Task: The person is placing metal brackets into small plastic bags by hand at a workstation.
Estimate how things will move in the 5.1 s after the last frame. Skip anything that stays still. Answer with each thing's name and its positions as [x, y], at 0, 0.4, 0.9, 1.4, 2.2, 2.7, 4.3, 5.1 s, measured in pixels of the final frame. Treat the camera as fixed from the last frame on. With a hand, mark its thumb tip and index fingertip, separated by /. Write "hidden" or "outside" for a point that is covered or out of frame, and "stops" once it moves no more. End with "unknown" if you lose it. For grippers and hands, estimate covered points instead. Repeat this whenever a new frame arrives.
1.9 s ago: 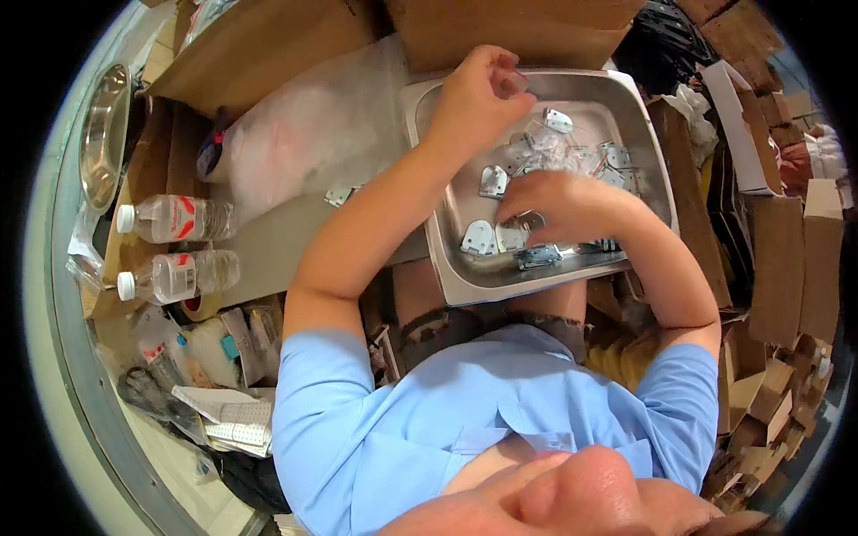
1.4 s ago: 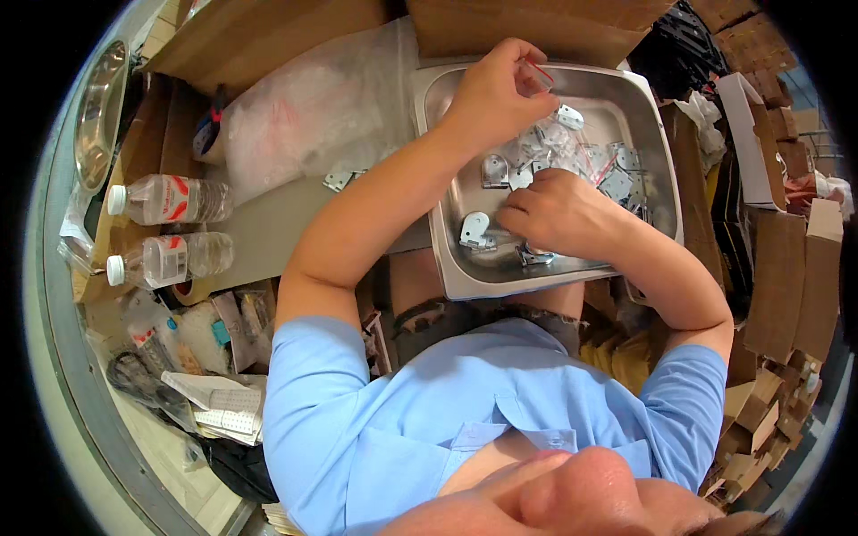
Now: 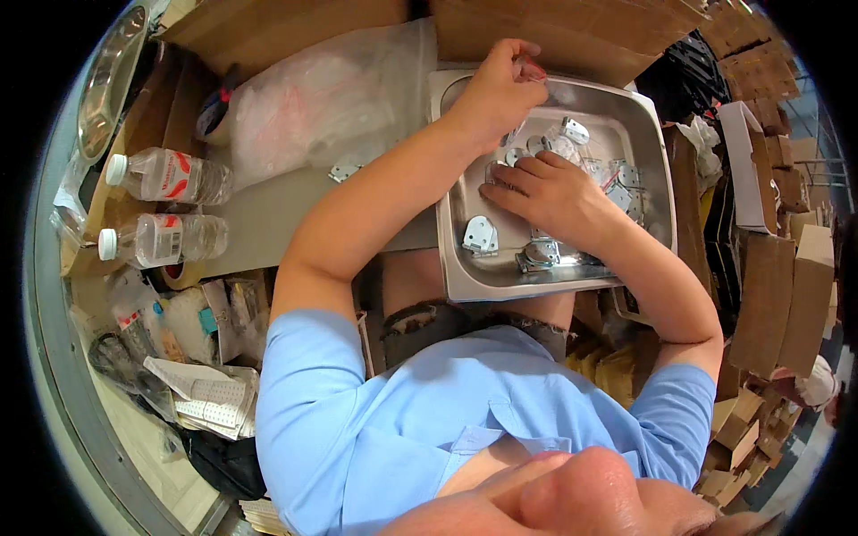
small clear zip bag: [524, 87] [528, 90] [531, 96] [538, 120] [525, 180] [527, 178] [531, 179] [535, 169]
bunch of metal brackets: [507, 185] [529, 163] [549, 214] [568, 190] [567, 148] [570, 146] [565, 140] [562, 123]
rounded metal bracket: hidden hidden hidden [575, 189] [574, 125] [586, 122] [603, 135] [609, 140]
left hand: [544, 96]/[536, 55] [546, 102]/[540, 60] [551, 107]/[545, 66] [551, 131]/[562, 92] [556, 184]/[590, 164] [554, 173]/[585, 153] [557, 175]/[585, 150] [562, 164]/[588, 121]
right hand: [521, 205]/[497, 189] [536, 181]/[514, 163] [563, 233]/[535, 208] [577, 207]/[561, 180] [595, 131]/[576, 109] [601, 124]/[589, 99] [597, 155]/[603, 116] [601, 154]/[616, 117]

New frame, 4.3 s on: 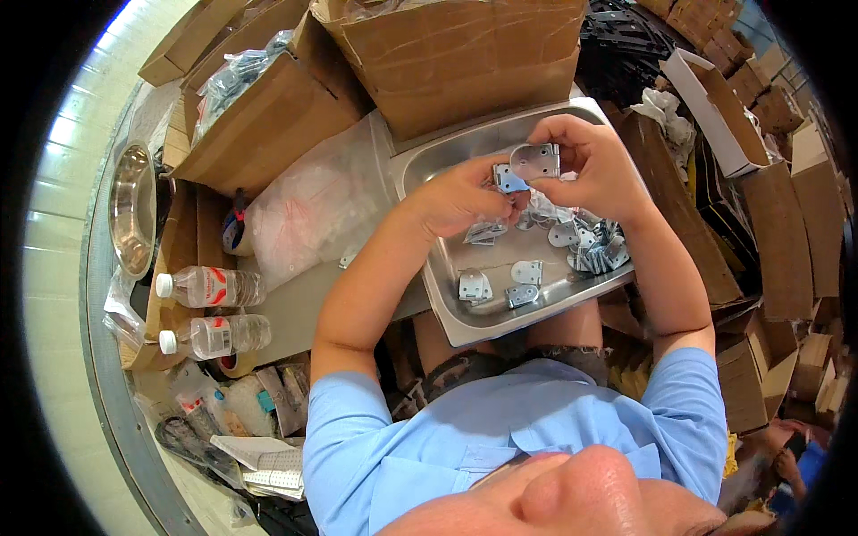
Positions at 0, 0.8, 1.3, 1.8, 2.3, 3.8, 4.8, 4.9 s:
small clear zip bag: [493, 224] [494, 213] [502, 195] [478, 193] [355, 133] [488, 195] [485, 207] [487, 210]
bunch of metal brackets: [509, 178] [502, 165] [507, 172] [476, 137] [304, 91] [503, 151] [487, 212] [486, 217]
rounded metal bracket: [535, 161] [542, 163] [528, 143] [504, 180] [411, 254] hidden hidden hidden
left hand: [512, 212]/[534, 178] [513, 201]/[528, 151] [516, 199]/[525, 133] [490, 163]/[492, 120] [328, 103]/[304, 60] [508, 186]/[507, 119] [494, 192]/[503, 110] [494, 196]/[507, 110]
right hand: [536, 181]/[530, 143] [540, 179]/[540, 139] [529, 163]/[529, 127] [515, 202]/[504, 162] [420, 260]/[401, 238] [517, 129]/[516, 114] [510, 188]/[506, 175] [509, 188]/[508, 177]

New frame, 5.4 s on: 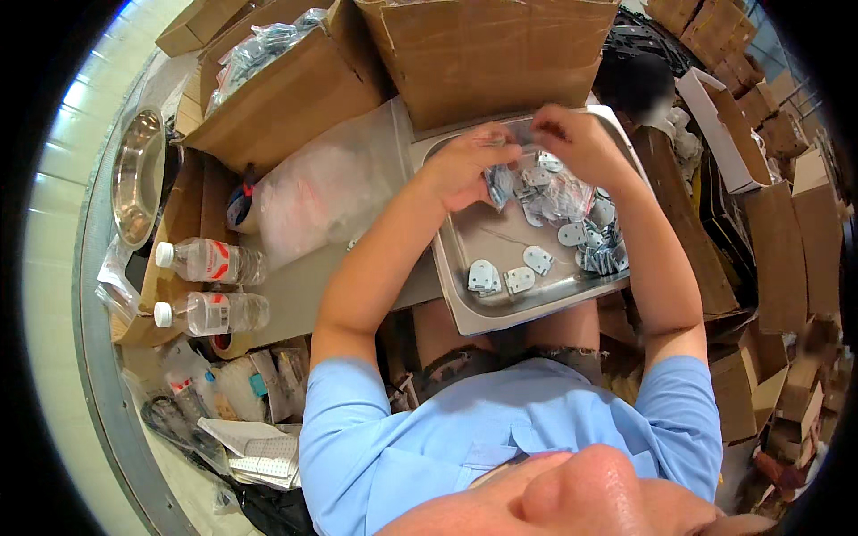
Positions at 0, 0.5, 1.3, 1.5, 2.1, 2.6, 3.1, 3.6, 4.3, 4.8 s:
small clear zip bag: [497, 177] [472, 141] [484, 149] [495, 168] [504, 192] [520, 158] [526, 159] [353, 57] hidden hidden
bunch of metal brackets: [497, 186] [476, 150] [486, 160] [492, 187] [502, 208] [520, 172] [529, 170] [361, 70] hidden hidden
bunch of metal brackets: [519, 279] [519, 279] [520, 287] [521, 180] [507, 176] [518, 159] [523, 160] [353, 56] hidden hidden
left hand: [515, 152]/[511, 140] [487, 118]/[474, 108] [503, 134]/[493, 112] [522, 171]/[523, 139] [524, 201]/[543, 161] [507, 128]/[514, 128] [516, 134]/[517, 136] [303, 40]/[309, 48] [544, 190]/[550, 158] [534, 174]/[537, 160]
right hand: [536, 145]/[531, 132] [498, 195]/[493, 166] [543, 290]/[524, 279] [529, 198]/[516, 177] [528, 174]/[524, 161] [533, 146]/[542, 140] [527, 146]/[532, 138] [541, 147]/[545, 137] [568, 164]/[567, 156] [567, 148]/[560, 141]

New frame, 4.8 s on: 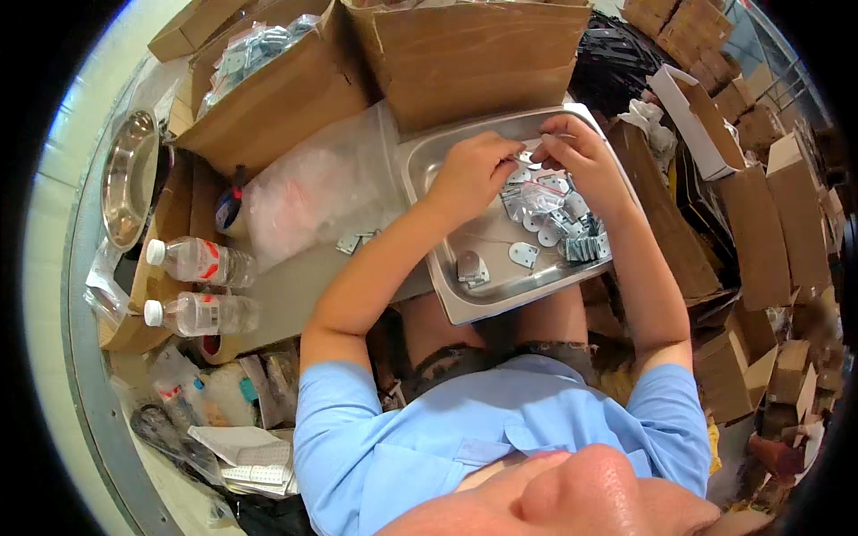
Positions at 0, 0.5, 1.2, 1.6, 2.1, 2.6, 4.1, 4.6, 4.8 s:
small clear zip bag: [527, 161] [531, 169] [522, 169] [515, 177] [500, 156] [510, 160] [485, 159] [489, 152] [499, 175]
bunch of metal brackets: [472, 269] [472, 269] [472, 269] [472, 269] [472, 269] [486, 269] [478, 266] [491, 274] [513, 186]
left hand: [516, 166]/[519, 153] [522, 172]/[508, 174] [520, 177]/[508, 160] [512, 183]/[513, 148] [515, 172]/[502, 142] [519, 177]/[512, 149] [501, 140]/[498, 118] [505, 145]/[506, 115] [518, 186]/[529, 150]
right hand: [546, 140]/[540, 135] [552, 139]/[551, 140] [536, 175]/[531, 159] [527, 203]/[512, 185] [528, 275]/[510, 253] [514, 271]/[495, 255] [639, 269]/[630, 247] [512, 281]/[487, 261] [519, 203]/[501, 179]

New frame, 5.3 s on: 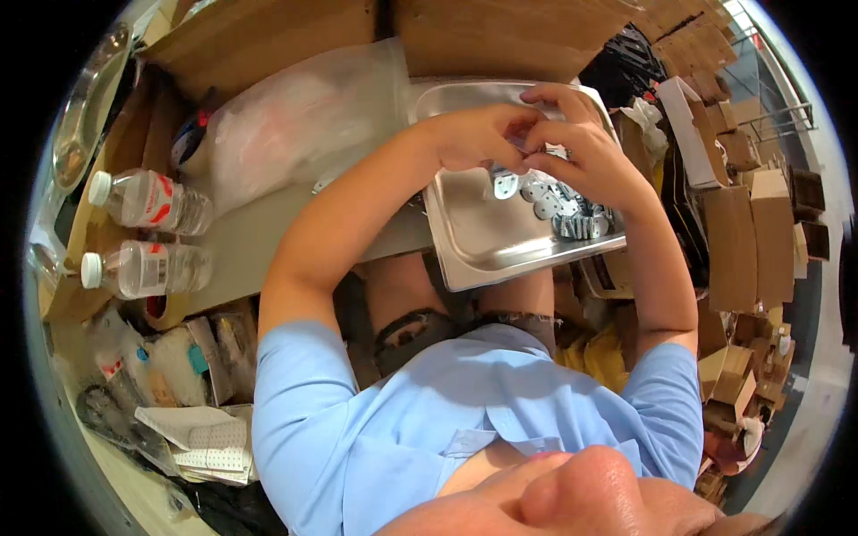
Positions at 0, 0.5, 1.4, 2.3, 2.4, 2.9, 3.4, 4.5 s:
small clear zip bag: [507, 161] [512, 136] [529, 177] [526, 173] [527, 174] [529, 181] [534, 191] [545, 153]
bunch of metal brackets: [513, 150] [498, 158] [508, 200] [505, 197] [506, 196] [501, 201] [518, 208] [538, 169]
bunch of metal brackets: hidden [595, 221] [590, 225] [581, 220] [582, 221] [605, 168] [563, 148] [546, 156]
left hand: [531, 170]/[556, 138] [542, 150]/[545, 134] [559, 200]/[562, 169] [553, 196]/[558, 167] [554, 195]/[558, 165] [553, 210]/[561, 179] [558, 210]/[565, 186] [545, 124]/[544, 123]
right hand: [538, 157]/[535, 141] [603, 222]/[592, 204] [603, 232]/[592, 215] [594, 236]/[586, 219] [595, 235]/[586, 219] [610, 181]/[597, 160] [567, 157]/[562, 141] [572, 136]/[576, 129]

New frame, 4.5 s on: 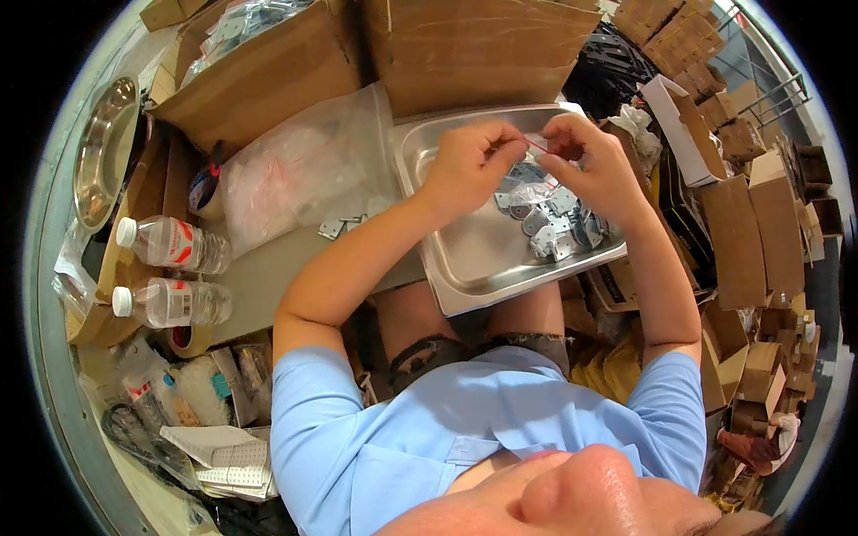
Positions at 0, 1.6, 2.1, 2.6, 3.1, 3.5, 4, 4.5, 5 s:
small clear zip bag: [523, 177] outside hidden hidden hidden hidden hidden hidden hidden
small clear zip bag: hidden [529, 162] [559, 170] [548, 173] [524, 168] [519, 169] [525, 180] [526, 195] [502, 208]
bunch of metal brackets: hidden hidden hidden hidden hidden [588, 225] [592, 220] [578, 185] [515, 200]
left hand: [519, 148]/[520, 147] outside [547, 171]/[551, 165] [540, 181]/[526, 175] [541, 184]/[535, 147] [523, 190]/[519, 157] [532, 202]/[532, 161] [536, 223]/[538, 182] [539, 192]/[546, 173]
right hand: [545, 156]/[550, 149] [549, 172]/[550, 168] [563, 168]/[566, 159] [576, 168]/[574, 155] [565, 188]/[541, 178] [590, 217]/[598, 191] [610, 228]/[602, 212] [586, 191]/[576, 173] [553, 188]/[548, 179]

